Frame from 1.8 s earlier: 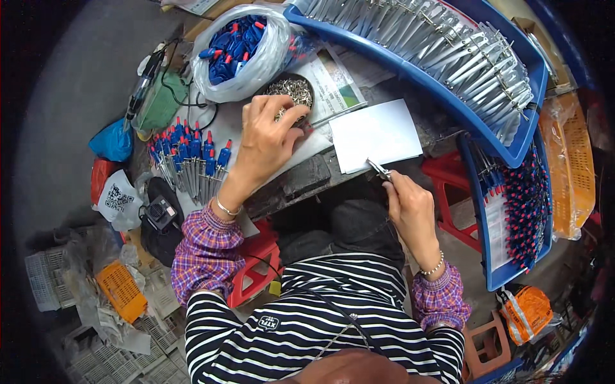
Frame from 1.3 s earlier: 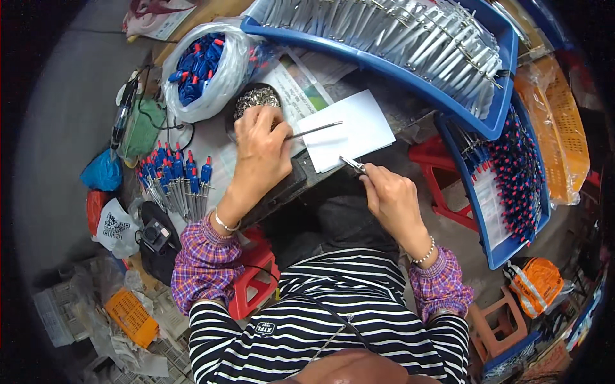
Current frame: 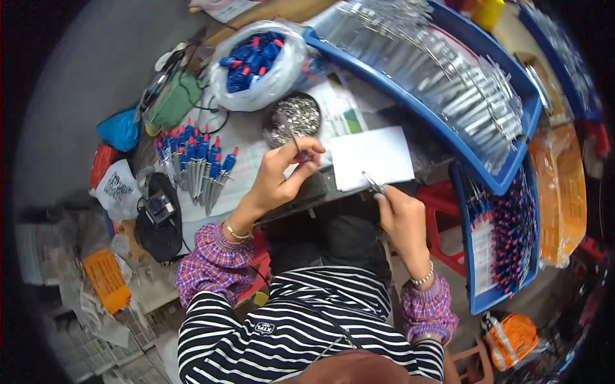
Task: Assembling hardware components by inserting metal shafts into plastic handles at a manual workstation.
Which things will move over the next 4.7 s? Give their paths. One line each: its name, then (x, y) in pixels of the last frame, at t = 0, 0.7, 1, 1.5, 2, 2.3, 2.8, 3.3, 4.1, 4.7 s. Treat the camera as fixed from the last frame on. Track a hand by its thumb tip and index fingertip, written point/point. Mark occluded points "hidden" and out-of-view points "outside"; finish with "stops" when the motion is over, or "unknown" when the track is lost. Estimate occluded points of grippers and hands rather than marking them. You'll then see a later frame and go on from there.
red-handled screwdriver: (298, 149) (276, 179) stops
metal shaft with cross pin: (374, 184) (274, 97) (293, 107) (290, 117) (297, 115) (298, 124) (338, 195) (316, 209) (319, 216) (321, 217)
blue plastic handle with red tip: hidden hidden hidden hidden hidden hidden (250, 104) (275, 175) (297, 195) (300, 202)
left hand: (311, 164)/(316, 151) (226, 83)/(228, 63) (232, 79)/(234, 58) (231, 102)/(233, 93) (227, 104)/(229, 96) (239, 70)/(238, 54) (257, 115)/(262, 101) (267, 169)/(274, 169) (284, 182)/(293, 178) (290, 212)/(301, 194)
right hand: (381, 196)/(386, 197) (293, 103)/(296, 98) (311, 114)/(315, 110) (310, 121)/(317, 117) (316, 117)/(323, 116) (315, 134)/(316, 129) (342, 206)/(340, 213) (320, 219)/(317, 224) (319, 221)/(316, 225) (320, 223)/(317, 228)

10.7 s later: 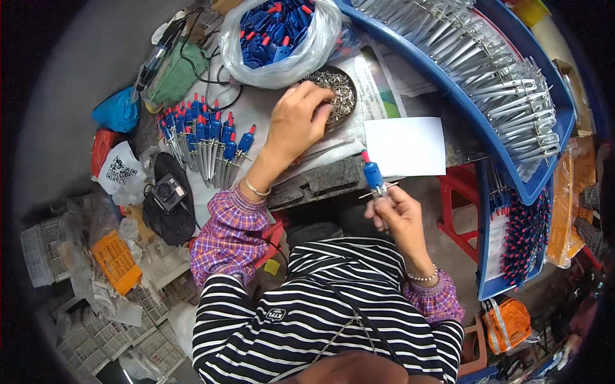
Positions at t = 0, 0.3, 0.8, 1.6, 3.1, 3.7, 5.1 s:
metal shaft with cross pin: (382, 197) (373, 198) (368, 200) (366, 200) (370, 202) (372, 199) (392, 197)
blue plastic handle with red tip: (372, 173) (363, 173) (360, 174) (357, 176) (359, 178) (363, 171) (385, 169)
left hand: (327, 107)/(330, 93) (320, 105)/(322, 98) (308, 104)/(312, 98) (349, 178)/(349, 170) (333, 101)/(334, 95) (335, 151)/(341, 146) (362, 144)/(376, 124)
right hand: (380, 198)/(372, 189) (368, 199)/(360, 191) (366, 200)/(357, 194) (364, 202)/(359, 186) (368, 205)/(359, 197) (370, 197)/(360, 197) (388, 197)/(377, 196)

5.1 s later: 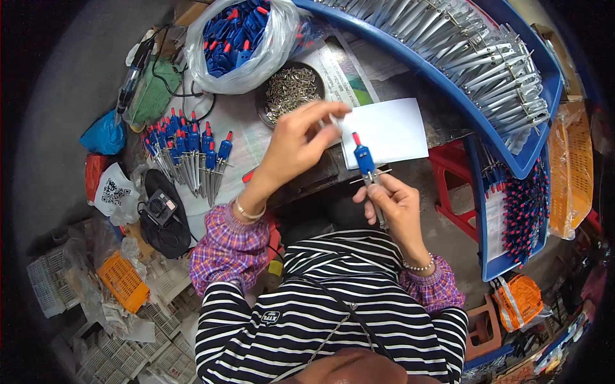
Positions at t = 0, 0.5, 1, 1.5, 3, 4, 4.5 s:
red-handled screwdriver: (250, 176) (250, 176) (281, 159) (283, 152) (328, 130) (309, 171) (288, 169)
metal shaft with cross pin: (374, 185) (379, 185) (380, 183) (416, 174) (374, 182) (368, 178) (368, 178)
blue plastic handle with red tip: (363, 157) (368, 156) (368, 155) (411, 144) (362, 159) stops
left hand: (334, 136)/(346, 113) (340, 121)/(348, 106) (264, 174)/(273, 157) (263, 161)/(276, 148) (342, 145)/(347, 138) (349, 176)/(350, 171) (341, 166)/(346, 157)
right hand: (369, 186)/(359, 186) (375, 183)/(366, 182) (376, 181)/(368, 184) (415, 170)/(403, 169) (371, 180)/(363, 183) (365, 178)/(358, 184) unknown

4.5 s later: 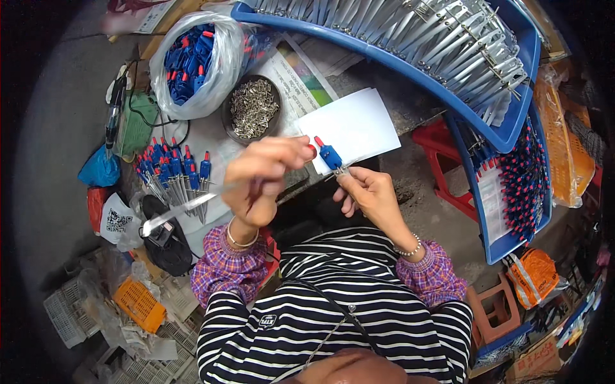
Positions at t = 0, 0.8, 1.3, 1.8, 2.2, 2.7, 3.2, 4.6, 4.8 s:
red-handled screwdriver: (231, 188) (285, 161) (260, 157) (248, 167) (234, 180) (234, 180) (234, 180) (247, 170) (274, 168)
metal shaft with cross pin: (344, 176) (344, 175) (349, 184) (339, 196) (338, 219) (346, 227) (365, 210) (355, 200) (352, 200)
blue plastic handle with red tip: (332, 157) (333, 161) (333, 160) (321, 175) (317, 212) (325, 222) (350, 192) (337, 165) (334, 166)
left hand: (297, 173)/(301, 163) (319, 164)/(325, 155) (267, 170)/(267, 155) (262, 181)/(257, 163) (306, 221)/(309, 197) (320, 234)/(322, 213) (322, 137)/(328, 115) (268, 180)/(263, 169) (303, 173)/(302, 165)

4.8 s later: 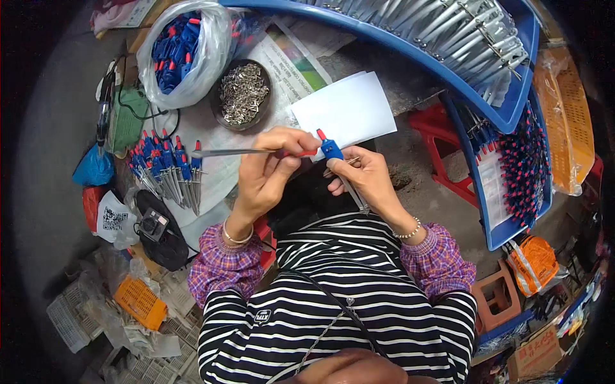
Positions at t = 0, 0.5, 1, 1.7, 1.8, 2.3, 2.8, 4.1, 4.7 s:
red-handled screwdriver: (267, 151) (271, 215) (297, 167) (276, 166) (279, 158) (245, 154) stops
metal shaft with cross pin: (350, 184) (349, 186) (350, 191) (350, 186) (354, 186) (319, 206) (225, 208) hidden hidden
blue plastic handle with red tip: (331, 150) (331, 149) (325, 151) (332, 149) (337, 152) (301, 177) (203, 181) hidden hidden
left hand: (298, 155)/(297, 147) (318, 194)/(317, 184) (329, 161)/(332, 154) (304, 166)/(305, 151) (285, 162)/(288, 149) (280, 185)/(276, 163) (208, 191)/(207, 175) (169, 107)/(171, 90) (176, 120)/(176, 105)
right hand: (331, 162)/(328, 164) (330, 163)/(328, 165) (330, 160)/(328, 162) (333, 161)/(329, 161) (339, 162)/(334, 165) (306, 193)/(301, 171) (286, 209)/(278, 173) (257, 64)/(231, 58) (517, 66)/(510, 42)

